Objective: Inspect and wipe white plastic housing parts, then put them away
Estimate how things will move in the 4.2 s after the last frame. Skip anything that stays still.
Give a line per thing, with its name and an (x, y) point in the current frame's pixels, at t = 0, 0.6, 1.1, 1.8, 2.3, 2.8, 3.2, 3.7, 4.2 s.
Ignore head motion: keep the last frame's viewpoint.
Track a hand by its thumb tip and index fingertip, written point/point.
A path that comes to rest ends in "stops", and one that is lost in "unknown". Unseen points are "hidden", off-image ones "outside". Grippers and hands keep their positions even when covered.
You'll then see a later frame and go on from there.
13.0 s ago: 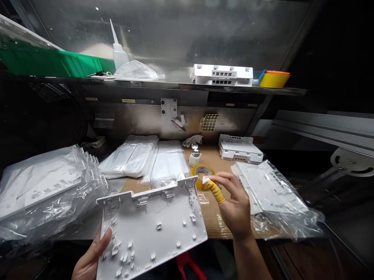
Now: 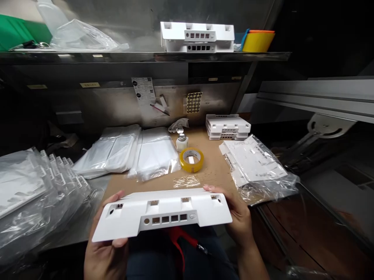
white plastic housing: (164, 210) (174, 208) (173, 207) (134, 214) (126, 216) (124, 218) (137, 213) (137, 206) (141, 206)
small white wiping cloth: hidden hidden hidden hidden (184, 160) (147, 204) (165, 215) (200, 195) (204, 190)
left hand: (123, 227)/(121, 198) (129, 239)/(119, 201) (82, 230)/(111, 200) (89, 242)/(103, 207) (74, 254)/(84, 217) (89, 251)/(87, 220) (95, 243)/(100, 212) (78, 226)/(108, 198) (53, 245)/(108, 204)
right hand: (213, 202)/(211, 191) (214, 203)/(211, 192) (214, 203)/(209, 195) (193, 155)/(195, 156) (187, 165)/(185, 156) (153, 205)/(149, 199) (163, 222)/(163, 212) (198, 198)/(200, 188) (205, 188)/(205, 186)

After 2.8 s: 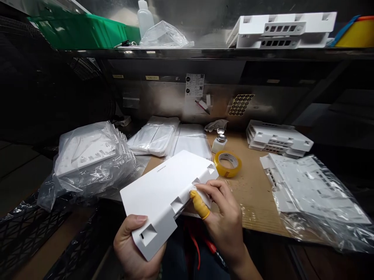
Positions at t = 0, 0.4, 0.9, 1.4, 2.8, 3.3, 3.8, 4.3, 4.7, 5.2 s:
white plastic housing: (167, 196) (177, 196) (180, 190) (183, 191) (189, 206) (189, 204) (192, 204) (187, 204) (197, 207) (199, 206)
small white wiping cloth: (193, 191) (214, 209) (242, 202) (250, 199) (247, 193) (246, 192) (250, 194) (258, 198) (256, 200) (253, 195)
left hand: (144, 212)/(139, 187) (147, 207)/(148, 184) (135, 189)/(157, 174) (121, 196)/(157, 179) (108, 215)/(146, 189) (116, 209)/(152, 199) (136, 198)/(157, 190) unknown
right hand: (198, 195)/(196, 187) (212, 215)/(212, 205) (242, 205)/(241, 196) (254, 198)/(251, 195) (248, 195)/(241, 185) (245, 194)/(240, 184) (247, 197)/(244, 190) (270, 194)/(250, 193) (259, 195)/(247, 196) (255, 188)/(248, 198)

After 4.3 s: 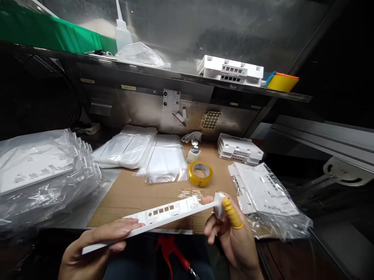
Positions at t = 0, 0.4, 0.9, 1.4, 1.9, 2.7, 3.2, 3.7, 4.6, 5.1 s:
white plastic housing: (155, 219) (166, 221) (168, 220) (132, 201) (135, 198) (140, 201) (135, 204) (136, 205) (155, 192) (143, 197)
small white wiping cloth: (219, 205) (219, 206) (217, 202) (199, 146) (194, 145) (154, 185) (153, 188) (136, 209) (188, 189) (152, 231)
right hand: (227, 199)/(214, 200) (221, 201)/(213, 203) (218, 195)/(213, 205) (201, 146)/(197, 146) (197, 147)/(194, 148) (159, 190)/(155, 189) (155, 196)/(150, 197) (145, 209)/(139, 210) (187, 189)/(185, 186) (161, 238)/(151, 229)

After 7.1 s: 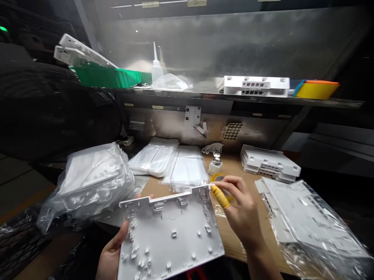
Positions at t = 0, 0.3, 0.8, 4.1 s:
white plastic housing: (171, 233) (179, 227) (189, 216) (252, 229)
small white wiping cloth: (212, 187) (212, 184) (189, 190) hidden
left hand: (124, 216)/(144, 198) (151, 214)/(153, 193) (186, 202)/(182, 185) (190, 192)/(194, 191)
right hand: (221, 189)/(217, 185) (221, 190)/(216, 184) (194, 191)/(192, 186) (286, 246)/(269, 237)

